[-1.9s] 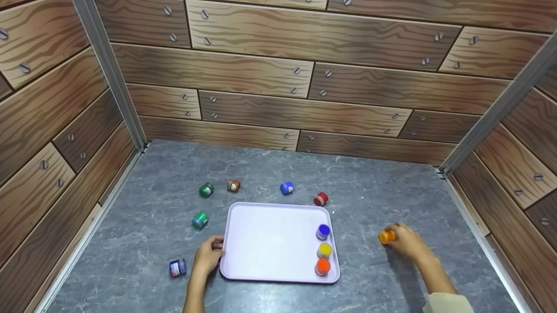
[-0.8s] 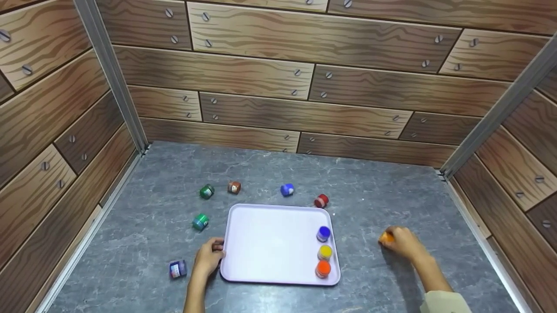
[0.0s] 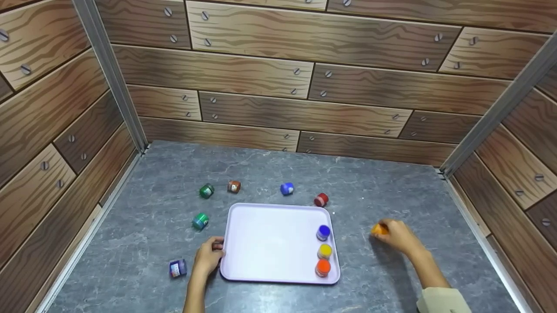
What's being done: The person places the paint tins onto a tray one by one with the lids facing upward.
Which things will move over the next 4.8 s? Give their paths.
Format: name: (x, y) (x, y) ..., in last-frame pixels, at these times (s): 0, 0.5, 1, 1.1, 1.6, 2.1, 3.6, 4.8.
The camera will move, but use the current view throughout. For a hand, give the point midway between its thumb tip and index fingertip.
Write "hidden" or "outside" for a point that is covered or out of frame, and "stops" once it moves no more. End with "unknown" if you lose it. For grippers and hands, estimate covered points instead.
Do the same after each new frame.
orange paint tin: (379, 230) (368, 223) (352, 220) (350, 219) (338, 213) (331, 213) (322, 218) (323, 217)
right hand: (382, 232) (371, 225) (356, 223) (353, 222) (343, 216) (336, 216) (330, 219) (328, 204)

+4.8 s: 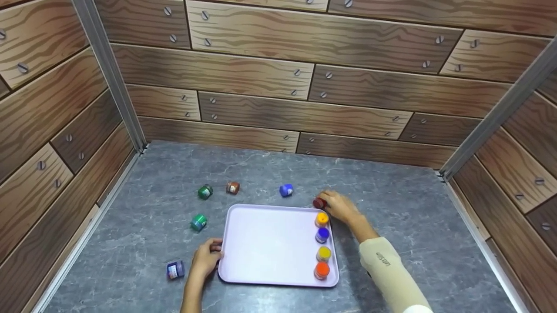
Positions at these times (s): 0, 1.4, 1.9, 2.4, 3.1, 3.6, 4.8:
dark red paint tin: (319, 202) (322, 202) (328, 200) (325, 201) (315, 213) (307, 228) (299, 262)
right hand: (328, 206) (329, 204) (334, 203) (331, 206) (321, 216) (315, 232) (307, 264)

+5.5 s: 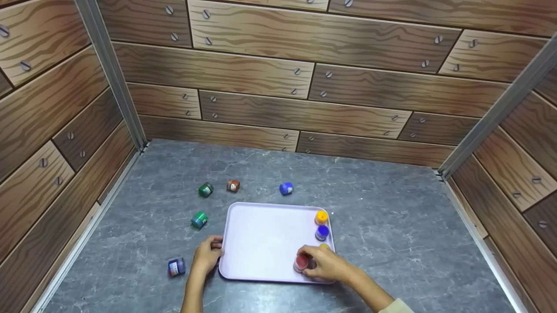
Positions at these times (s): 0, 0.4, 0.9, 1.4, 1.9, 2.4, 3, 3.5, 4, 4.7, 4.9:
left hand: (233, 246) (232, 245) (232, 246) (232, 246) (232, 246) (243, 219) (275, 188) (290, 185) (293, 190) stops
right hand: (308, 264) (308, 264) (325, 241) (343, 245) (341, 250) stops

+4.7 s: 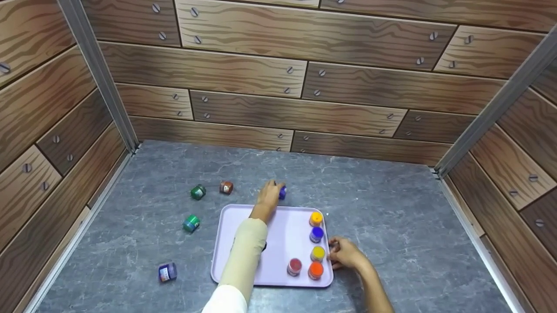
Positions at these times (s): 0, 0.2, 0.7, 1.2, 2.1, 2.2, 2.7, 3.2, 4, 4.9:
blue paint tin: (282, 192) (283, 193) (283, 194) (281, 194) (274, 190) (274, 190) (272, 187) (269, 183) (286, 201) (299, 222)
left hand: (290, 194) (290, 193) (291, 197) (286, 194) (280, 190) (279, 191) (279, 189) (278, 186) (295, 204) (307, 224)

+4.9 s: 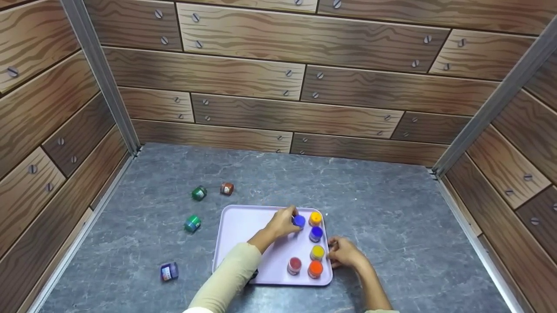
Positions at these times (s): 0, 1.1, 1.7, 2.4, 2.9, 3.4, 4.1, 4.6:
dark purple paint tin: (169, 271) (169, 271) (169, 271) (169, 271) (170, 267) (170, 266) (173, 259) (188, 246)
left hand: (307, 224) (286, 212) (226, 241) (179, 279) (180, 269) (180, 266) (183, 261) (199, 248)

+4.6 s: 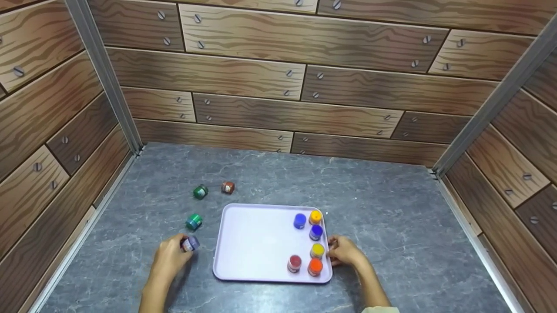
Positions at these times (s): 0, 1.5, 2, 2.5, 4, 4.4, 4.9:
dark purple paint tin: (190, 243) (243, 219) (261, 222) (272, 225) (285, 229) stops
left hand: (200, 246) (251, 222) (268, 225) (280, 228) (291, 232) (279, 219) (238, 201)

